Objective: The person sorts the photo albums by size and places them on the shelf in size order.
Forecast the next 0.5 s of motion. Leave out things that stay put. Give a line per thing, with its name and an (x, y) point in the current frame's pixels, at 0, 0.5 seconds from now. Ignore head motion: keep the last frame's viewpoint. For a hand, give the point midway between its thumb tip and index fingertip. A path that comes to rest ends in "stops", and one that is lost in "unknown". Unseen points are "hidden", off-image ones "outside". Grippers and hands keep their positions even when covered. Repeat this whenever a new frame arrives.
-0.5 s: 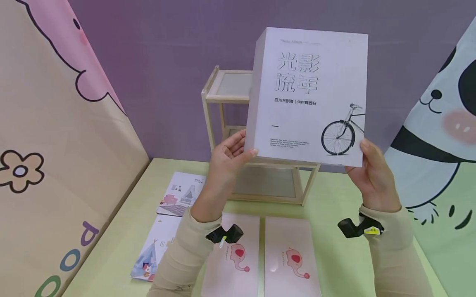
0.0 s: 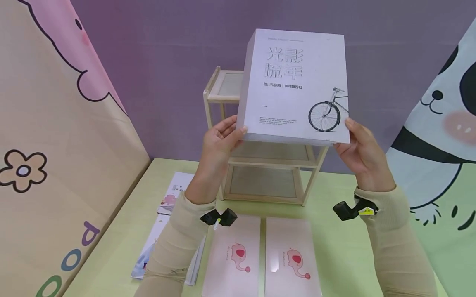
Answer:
large white photo album with bicycle cover: (295, 86) (286, 74)
right hand: (330, 118) (322, 100)

